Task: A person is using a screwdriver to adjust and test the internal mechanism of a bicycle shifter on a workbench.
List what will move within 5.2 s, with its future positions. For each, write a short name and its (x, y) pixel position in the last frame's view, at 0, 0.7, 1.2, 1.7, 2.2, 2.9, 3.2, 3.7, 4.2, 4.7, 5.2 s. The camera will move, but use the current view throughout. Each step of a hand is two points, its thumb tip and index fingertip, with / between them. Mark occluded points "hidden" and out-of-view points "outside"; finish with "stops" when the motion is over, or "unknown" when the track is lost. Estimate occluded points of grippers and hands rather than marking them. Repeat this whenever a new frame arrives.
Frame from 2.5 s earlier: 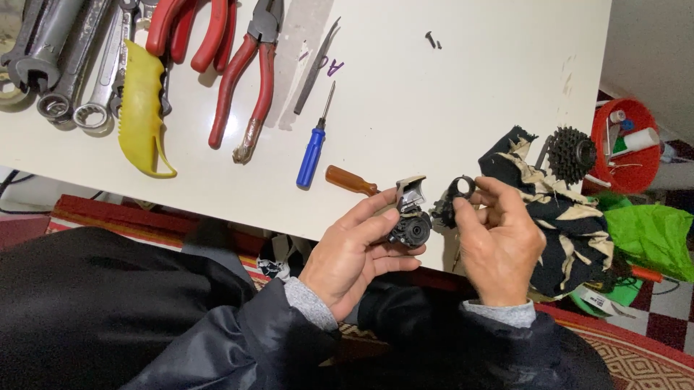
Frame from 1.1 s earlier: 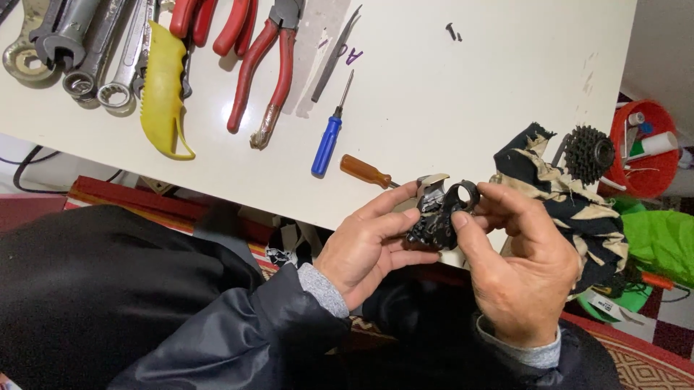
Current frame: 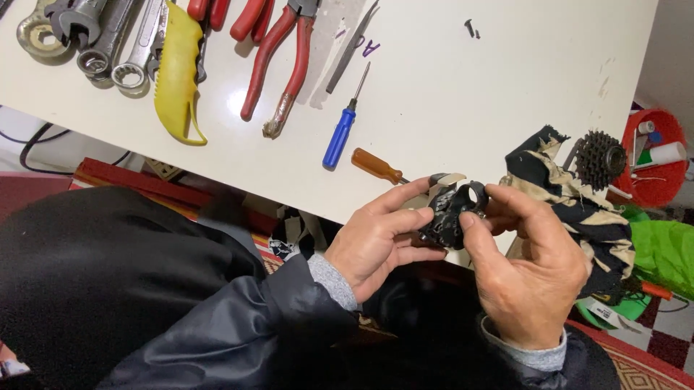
bicycle shifter body with silver lever: (440, 210) (440, 210) (440, 209) (435, 214) (431, 216) (436, 213) (429, 213) (434, 206) (424, 208) (416, 212) (415, 214)
black shifter cover with clamp ring: (457, 213) (449, 213) (449, 212) (447, 215) (443, 215) (444, 214) (437, 215) (445, 208) (433, 208) (422, 212) (421, 214)
left hand: (428, 212)/(436, 181) (427, 212)/(436, 186) (426, 209)/(438, 185) (424, 214)/(436, 190) (421, 214)/(434, 193) (432, 225)/(435, 190) (427, 231)/(428, 192) (443, 238)/(437, 186) (417, 217)/(414, 182) (420, 222)/(417, 189) (419, 225)/(416, 191)
right hand: (470, 210)/(491, 186) (466, 215)/(481, 189) (470, 222)/(481, 192) (466, 220)/(474, 194) (461, 217)/(467, 199) (458, 221)/(474, 192) (452, 218)/(461, 196) (454, 217)/(470, 190) (443, 218)/(460, 198) (438, 225)/(437, 205) (435, 223)/(436, 206)

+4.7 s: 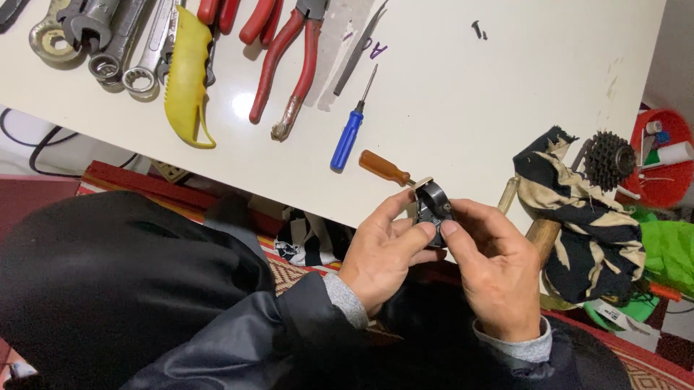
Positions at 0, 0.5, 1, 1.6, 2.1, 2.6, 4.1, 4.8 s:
brass-colored screwdriver: (503, 205) (503, 205) (503, 205) (503, 205) (503, 205) (503, 205) (523, 237) (511, 238)
left hand: (431, 223)/(426, 190) (430, 226)/(426, 192) (427, 225)/(425, 199) (434, 223)/(423, 214) stops
right hand: (449, 225)/(448, 205) (446, 224)/(446, 207) (442, 224)/(445, 209) (448, 222)/(455, 197) (444, 223)/(461, 202) (492, 210)/(512, 214) (474, 218)/(500, 216) (461, 217)/(478, 216)

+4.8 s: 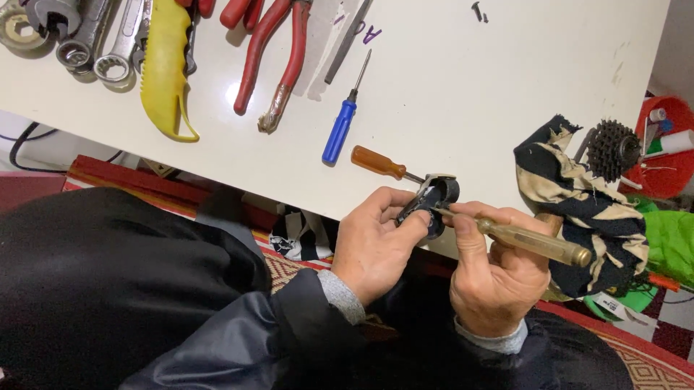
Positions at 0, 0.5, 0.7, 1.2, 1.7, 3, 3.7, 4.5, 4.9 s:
bicycle shifter body with silver lever: (429, 207) (431, 207) (431, 206) (429, 206) (430, 207) (432, 215) (439, 218) stops
black shifter cover with clamp ring: (433, 207) (434, 207) (434, 206) (433, 206) (433, 207) (436, 216) (443, 222) stops
brass-colored screwdriver: (514, 235) (520, 230) (518, 235) (513, 219) (514, 223) (501, 199) (522, 214) (526, 229) (523, 221)
left hand: (424, 216)/(421, 207) (425, 213)/(423, 207) (425, 213)/(421, 206) (425, 215)/(419, 206) (423, 216)/(420, 208) (426, 221)/(424, 207) (430, 226)/(427, 202) (428, 229)/(430, 202) (431, 226)/(430, 196)
right hand: (461, 213)/(479, 212) (464, 210)/(480, 207) (461, 214)/(486, 212) (457, 202)/(467, 205) (458, 203)/(468, 207) (454, 201)/(456, 181) (468, 232)/(464, 190) (469, 242)/(471, 199) (472, 234)/(465, 191)

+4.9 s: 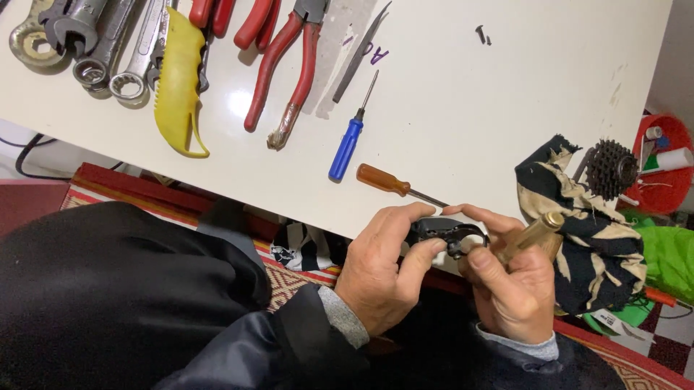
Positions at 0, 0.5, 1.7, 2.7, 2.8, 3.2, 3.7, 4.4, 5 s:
bicycle shifter body with silver lever: (442, 230) (434, 222) (439, 223) (436, 223) (436, 221) (432, 216) (429, 210) stops
black shifter cover with clamp ring: (449, 236) (440, 225) (445, 228) (441, 228) (441, 226) (440, 219) (437, 211) stops
brass-colored screwdriver: (524, 241) (511, 226) (513, 242) (503, 256) (503, 256) (505, 230) (493, 220) stops
left hand: (434, 242)/(432, 212) (430, 235)/(419, 198) (431, 233)/(434, 197) (429, 230)/(433, 204) (428, 229)/(433, 202) (440, 237)/(430, 191) (438, 227)/(426, 186) (433, 226)/(427, 188) (428, 224)/(426, 191)
right hand: (473, 250)/(467, 207) (468, 230)/(460, 206) (461, 244)/(470, 210) (456, 245)/(461, 237) (453, 245)/(462, 235) (464, 225)/(465, 208) (454, 226)/(460, 197) (448, 223)/(456, 204) (446, 228)/(457, 195)

